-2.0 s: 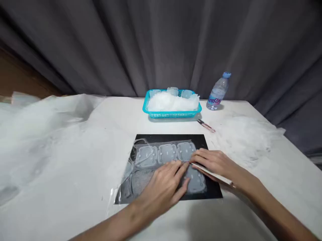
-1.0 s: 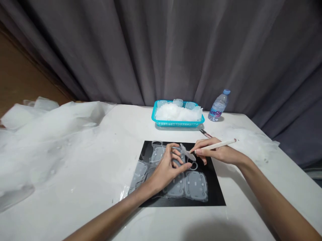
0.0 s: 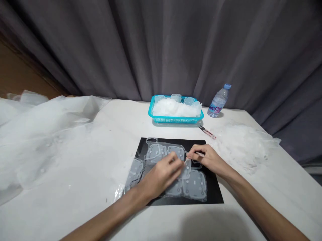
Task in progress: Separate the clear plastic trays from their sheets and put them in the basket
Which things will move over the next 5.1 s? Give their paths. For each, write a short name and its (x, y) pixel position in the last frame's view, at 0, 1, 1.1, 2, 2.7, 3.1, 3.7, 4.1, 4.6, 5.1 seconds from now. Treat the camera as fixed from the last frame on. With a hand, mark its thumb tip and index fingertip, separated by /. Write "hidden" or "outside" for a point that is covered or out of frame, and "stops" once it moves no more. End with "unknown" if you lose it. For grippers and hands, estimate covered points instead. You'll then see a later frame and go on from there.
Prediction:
white craft knife: (199, 154) (202, 176) (204, 175) (204, 167) (197, 161) (199, 164) (204, 169) (202, 167) (201, 176) (202, 179)
clear plastic sheet of moulded trays: (180, 174) (177, 171) (176, 171) (177, 167) (177, 167) (177, 165) (175, 165) stops
clear plastic tray: (184, 168) (175, 158) (175, 158) (175, 158) (179, 98) hidden hidden hidden hidden hidden
left hand: (184, 170)/(186, 174) (167, 139)/(179, 147) (166, 139)/(179, 148) (162, 136)/(179, 148) (185, 94)/(184, 91) (177, 151)/(178, 147) (177, 183)/(179, 167) stops
right hand: (186, 154)/(189, 160) (196, 167)/(197, 170) (198, 165)/(200, 171) (201, 154)/(201, 158) (194, 150)/(195, 154) (202, 149)/(196, 153) (184, 165)/(183, 166) (183, 166)/(183, 167) (184, 167)/(180, 168) (183, 168)/(179, 169)

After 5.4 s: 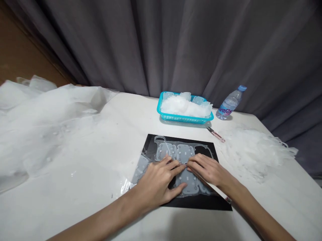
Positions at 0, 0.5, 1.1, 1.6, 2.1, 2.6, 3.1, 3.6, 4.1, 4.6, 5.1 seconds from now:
white craft knife: (215, 188) (219, 138) (224, 158) (197, 166) (207, 155) (208, 184) (212, 183) (210, 158) (206, 162) (203, 158) (200, 156)
clear plastic sheet of moulded trays: (185, 165) (187, 168) (190, 175) (187, 180) (190, 172) (184, 174) stops
clear plastic tray: (185, 153) (196, 131) (176, 171) (179, 174) (170, 168) (168, 164) (169, 164) (169, 165) (166, 163) (166, 151) (188, 97)
left hand: (185, 183)/(187, 166) (186, 183)/(186, 168) (180, 162)/(181, 159) (181, 173)/(182, 178) (172, 153)/(173, 159) (161, 139)/(175, 152) (157, 137)/(176, 152) (155, 136)/(175, 153) (154, 136)/(174, 152) (171, 143)/(171, 142) (198, 97)/(197, 90)
right hand: (191, 169)/(185, 166) (206, 124)/(203, 127) (202, 148)/(189, 156) (181, 158)/(183, 164) (201, 143)/(200, 147) (198, 177)/(205, 174) (201, 176)/(213, 180) (207, 148)/(210, 154) (198, 154)/(198, 151) (199, 147)/(197, 146) (198, 145)/(197, 143)

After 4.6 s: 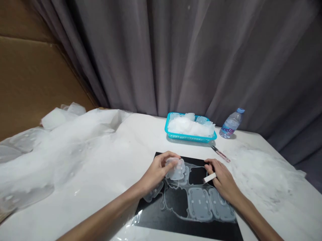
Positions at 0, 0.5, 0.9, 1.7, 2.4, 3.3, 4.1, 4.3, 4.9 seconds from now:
white craft knife: (210, 177) (208, 175) (226, 184) (202, 193) (197, 201) (204, 180) (209, 175) (192, 184) (193, 182)
clear plastic sheet of moulded trays: (194, 191) (194, 191) (194, 190) (190, 191) (189, 192) (187, 188) (187, 188) (188, 191) (187, 192)
clear plastic tray: (175, 168) (194, 118) hidden hidden hidden hidden hidden hidden hidden
clear plastic tray: (180, 177) (180, 177) (180, 177) (180, 177) (177, 172) (179, 161) (170, 183) (170, 183) (170, 187)
left hand: (180, 160)/(180, 160) (203, 119)/(202, 112) (172, 189)/(178, 185) (172, 193)/(178, 189) (178, 204)/(179, 190) (179, 198)/(174, 193) (176, 177)/(176, 178) (176, 175)/(175, 180) (176, 179)/(175, 184)
right hand: (206, 166)/(205, 164) (205, 164)/(204, 161) (218, 167)/(203, 168) (183, 185)/(183, 187) (182, 188)/(179, 192) (192, 155)/(190, 158) (193, 159)/(187, 169) (178, 174)/(178, 178) (175, 179)/(178, 183)

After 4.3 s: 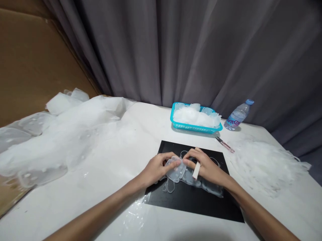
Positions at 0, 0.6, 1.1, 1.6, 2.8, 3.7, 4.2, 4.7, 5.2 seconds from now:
white craft knife: (197, 170) (198, 168) (197, 169) (199, 154) (210, 195) (204, 182) (208, 183) (235, 178) (219, 181)
clear plastic sheet of moulded trays: (194, 175) (193, 177) (194, 176) (194, 174) (192, 180) (186, 173) (191, 173) (194, 163) (190, 160)
clear plastic tray: (176, 169) (177, 172) (175, 176) (174, 172) (175, 163) (206, 107) hidden hidden hidden
clear plastic tray: (190, 177) (190, 177) (190, 177) (190, 177) (193, 182) (193, 177) (195, 178) (191, 165) (190, 163)
left hand: (182, 161)/(180, 167) (182, 165)/(181, 169) (180, 165)/(175, 172) (181, 162)/(179, 168) (171, 144)/(179, 154) (209, 94)/(208, 92) (195, 186)/(195, 160) (192, 179)/(193, 159) (187, 196)/(194, 176)
right hand: (183, 161)/(183, 164) (181, 165)/(183, 168) (181, 163)/(183, 167) (197, 142)/(194, 141) (204, 176)/(202, 179) (200, 164)/(199, 166) (204, 163)/(202, 167) (211, 162)/(209, 168) (197, 176)/(198, 178)

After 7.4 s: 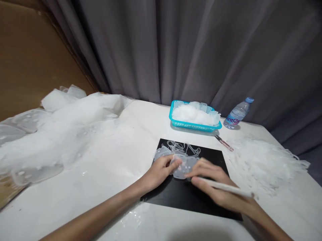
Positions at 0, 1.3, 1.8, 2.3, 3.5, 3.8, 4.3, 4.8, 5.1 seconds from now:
white craft knife: (226, 187) (195, 162) (195, 165) (185, 157) (188, 173) (187, 182) (192, 187) (210, 170) (212, 166)
clear plastic sheet of moulded trays: (186, 155) (188, 166) (187, 167) (186, 163) (186, 159) (186, 158) (189, 160) (194, 168) (196, 167)
clear plastic tray: (181, 167) (173, 168) (176, 171) (175, 166) (173, 167) (169, 171) (168, 166) (171, 167) (171, 165)
left hand: (184, 159)/(179, 169) (177, 163)/(175, 165) (182, 170)/(183, 172) (172, 161)/(176, 161) (182, 174)/(177, 161) (178, 179)/(172, 174) (175, 174)/(171, 166) (176, 175)/(171, 165) (179, 170)/(174, 163)
right hand: (196, 176)/(186, 180) (183, 162)/(184, 165) (184, 163)/(186, 168) (189, 159)/(185, 159) (189, 174)/(184, 174) (189, 172)/(186, 173) (193, 185)/(188, 181) (208, 168)/(207, 167) (211, 162)/(211, 164)

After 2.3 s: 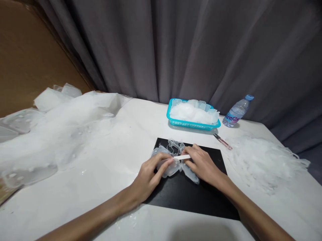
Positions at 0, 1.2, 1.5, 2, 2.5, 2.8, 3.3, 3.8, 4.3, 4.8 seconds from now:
white craft knife: (182, 157) (185, 174) (183, 183) (189, 188) (208, 170) (210, 166) (250, 151) (296, 145) (232, 176) (222, 186)
clear plastic sheet of moulded trays: (184, 163) (183, 159) (183, 159) (186, 161) (191, 168) (194, 167) (195, 162) (193, 157) (188, 158) (187, 159)
clear plastic tray: (171, 167) (170, 168) (165, 172) (164, 167) (166, 168) (167, 166) (229, 145) hidden hidden hidden
left hand: (169, 162)/(172, 162) (179, 174)/(174, 162) (174, 181)/(168, 174) (170, 175)/(167, 167) (172, 177)/(167, 166) (175, 171)/(170, 164) (204, 183)/(202, 161) (198, 187)/(201, 167) (190, 198)/(195, 177) (190, 206)/(196, 181)
right hand: (186, 158)/(183, 159) (186, 175)/(181, 175) (186, 172)/(183, 174) (190, 186)/(184, 182) (206, 168)/(204, 167) (209, 162)/(208, 164) (238, 144)/(234, 146) (293, 139)/(291, 136) (207, 169)/(207, 173) (198, 181)/(198, 183)

